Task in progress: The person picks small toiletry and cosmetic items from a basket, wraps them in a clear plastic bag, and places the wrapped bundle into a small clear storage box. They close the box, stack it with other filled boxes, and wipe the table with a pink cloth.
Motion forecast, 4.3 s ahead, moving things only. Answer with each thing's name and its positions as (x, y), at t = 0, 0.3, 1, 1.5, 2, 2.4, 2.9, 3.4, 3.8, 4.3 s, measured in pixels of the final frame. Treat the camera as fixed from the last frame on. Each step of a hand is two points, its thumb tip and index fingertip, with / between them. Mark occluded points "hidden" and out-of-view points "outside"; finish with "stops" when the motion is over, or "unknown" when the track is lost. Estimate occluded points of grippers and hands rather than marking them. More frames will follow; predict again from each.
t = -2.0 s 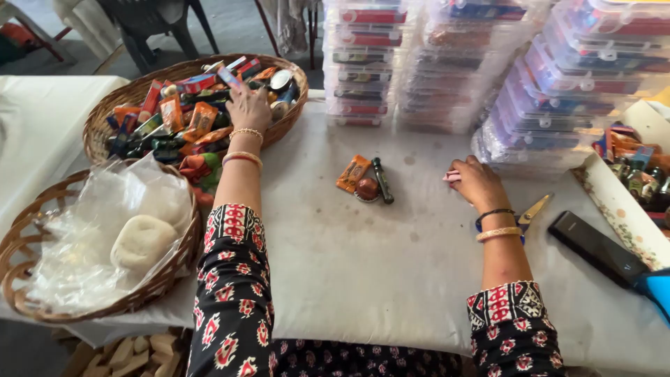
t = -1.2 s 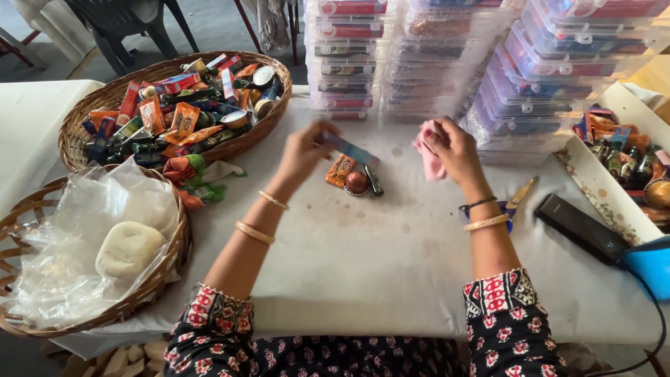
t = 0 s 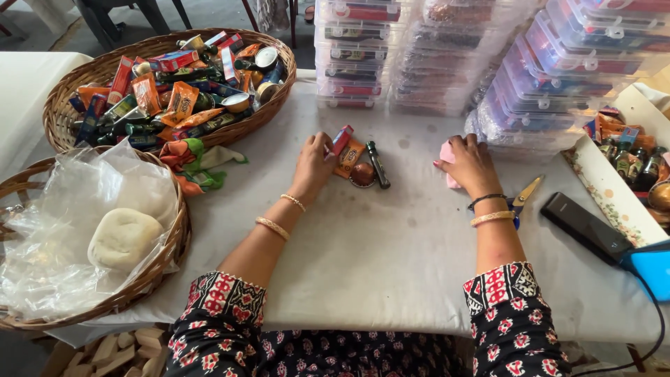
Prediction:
red and blue toothpaste box: (340, 142) (337, 147) (334, 144) (341, 147) (339, 146) (338, 150) (354, 151) (347, 156) stops
pink cloth: (449, 162) (443, 161) (445, 162) (447, 162) (446, 156) (446, 157) (463, 163) stops
left hand: (334, 155)/(328, 146) (328, 153)/(328, 142) (330, 151)/(326, 138) (332, 153)/(336, 150) (334, 155)/(337, 144) (332, 156)/(334, 144) (347, 158)/(347, 138) (307, 211)/(303, 191) (68, 206)/(33, 192) (41, 195)/(31, 200)
right hand: (438, 164)/(452, 143) (431, 165)/(442, 144) (428, 159)/(445, 144) (437, 158)/(445, 146) (441, 162)/(444, 140) (443, 161)/(441, 145) (398, 167)/(397, 149) (396, 161)/(398, 149) stops

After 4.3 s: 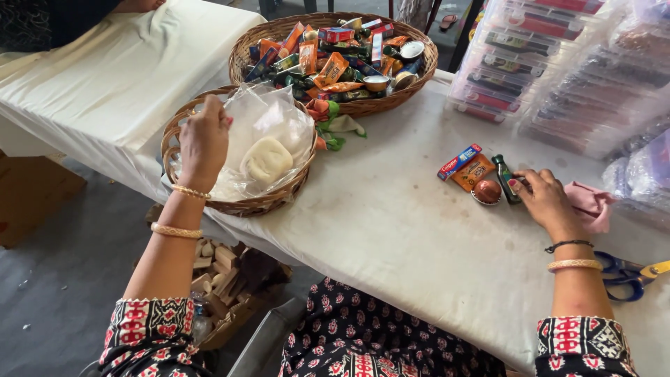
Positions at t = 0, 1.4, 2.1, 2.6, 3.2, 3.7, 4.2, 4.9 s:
small clear plastic bag: (237, 117) (496, 177) (493, 182) (495, 177) (494, 171) (493, 168) (490, 166) (489, 163)
left hand: (227, 112)/(221, 114) (474, 150)/(469, 149) (482, 154)/(472, 153) (485, 152)/(479, 146) (473, 139)/(473, 135) (474, 130)/(474, 136) (471, 128)/(478, 139) (468, 126)/(472, 128)
right hand: (510, 182)/(517, 173) (589, 149)/(571, 148) (534, 165)/(544, 162) (521, 174)/(516, 174) (545, 166)/(509, 161) (553, 173)/(498, 155) (562, 171)/(500, 143) (573, 165)/(506, 139)

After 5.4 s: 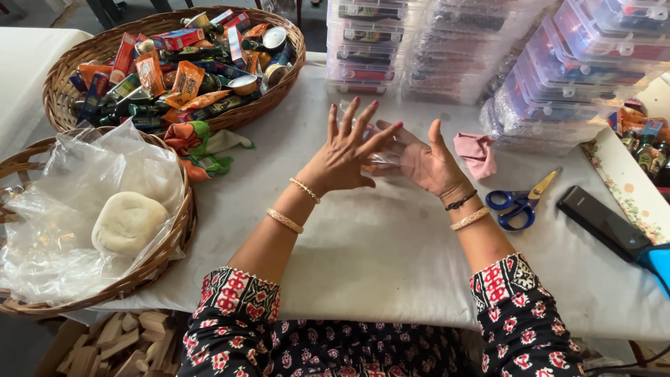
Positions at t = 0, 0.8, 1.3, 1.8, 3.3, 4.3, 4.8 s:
red and blue toothpaste box: (368, 155) (354, 147) (381, 142) (381, 142) (418, 129) (361, 161) (356, 159)
small clear plastic bag: (375, 141) (333, 120) (347, 137) (347, 142) (353, 142) stops
small orange tube: hidden hidden (398, 134) (403, 137) (412, 141) stops
left hand: (372, 190)/(399, 123) (337, 157)/(323, 88) (342, 167)/(340, 100) (341, 172)/(347, 106) (345, 172)/(350, 107) (353, 131)/(350, 104) (335, 127)/(333, 110)
right hand: (441, 119)/(377, 121) (351, 179)/(341, 151) (415, 160)/(401, 154) (414, 153)/(421, 139) (449, 112)/(437, 117) (381, 151)/(390, 147) (381, 157)/(380, 150)

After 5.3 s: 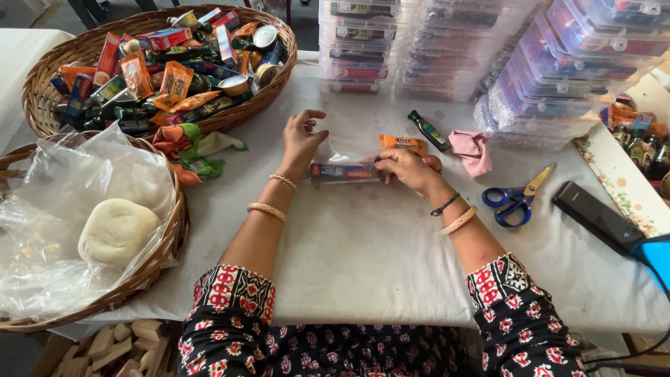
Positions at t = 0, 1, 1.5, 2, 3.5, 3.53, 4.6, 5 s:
small dark green bottle: (429, 131) (429, 131) (429, 131) (429, 131) (433, 117) (436, 111) (380, 149) (355, 158)
left hand: (328, 133)/(323, 116) (332, 130)/(328, 128) (335, 132)/(330, 129) (318, 129)/(315, 128) (315, 122)/(307, 117) stops
right hand: (377, 165)/(369, 164) (361, 186)/(350, 167) (362, 183)/(355, 162) (367, 192)/(363, 153) (438, 132)/(447, 113) (441, 128)/(450, 109) (397, 139)/(402, 132) (383, 156)/(379, 142)

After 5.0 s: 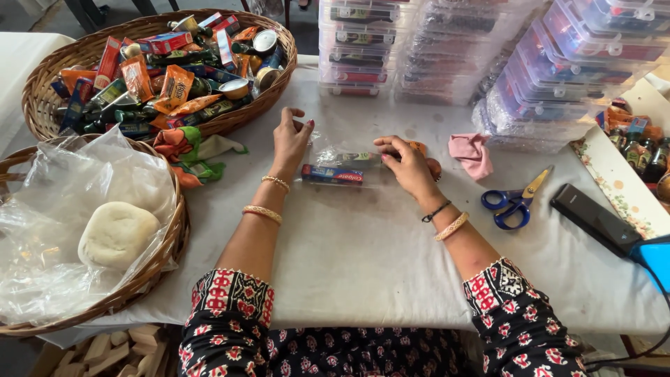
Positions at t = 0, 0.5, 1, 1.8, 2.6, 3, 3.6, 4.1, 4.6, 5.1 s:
small dark green bottle: (354, 158) (343, 164) (335, 164) stops
small orange tube: (412, 149) (412, 149) (412, 149) (412, 139) (388, 149) (373, 158) (341, 151) (339, 148) (333, 146) (333, 146)
round copper-colored jar: (431, 170) (431, 170) (431, 170) (431, 170) (431, 170) (431, 170) (431, 170) (431, 170) (424, 169) (372, 158)
right hand: (382, 156)/(378, 143) (373, 164)/(375, 143) (407, 138)/(404, 128) (412, 150)/(421, 130) (388, 159)/(395, 143) (377, 163)/(384, 151) (374, 158)/(373, 134) (388, 138)/(374, 125) (412, 180)/(418, 156) (371, 165)/(381, 147)

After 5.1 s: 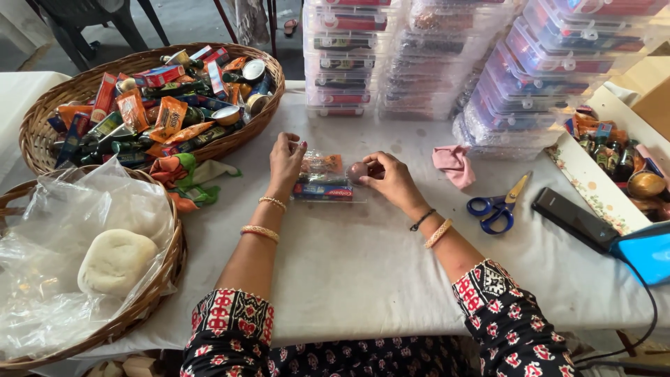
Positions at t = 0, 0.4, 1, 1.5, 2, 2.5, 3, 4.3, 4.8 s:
pink cloth: (453, 164) (453, 164) (453, 164) (453, 164) (453, 164) (453, 164) (434, 153) (568, 216) (575, 228)
round copper-colored jar: (358, 172) (356, 169) (341, 167) stops
left hand: (305, 143)/(296, 140) (304, 143)/(296, 140) (306, 144)/(299, 140) (310, 147)/(302, 141) (353, 175)/(346, 144) (366, 188)/(353, 153) (371, 199)/(363, 157) (400, 208)/(415, 190) (436, 227)/(454, 213)
right hand: (358, 179)/(366, 161) (351, 176)/(365, 152) (363, 169)/(366, 149) (369, 158)/(365, 145) (370, 161)/(373, 148) (373, 169)/(376, 153) (427, 155)/(433, 148) (530, 223)/(522, 215) (513, 246)/(519, 223)

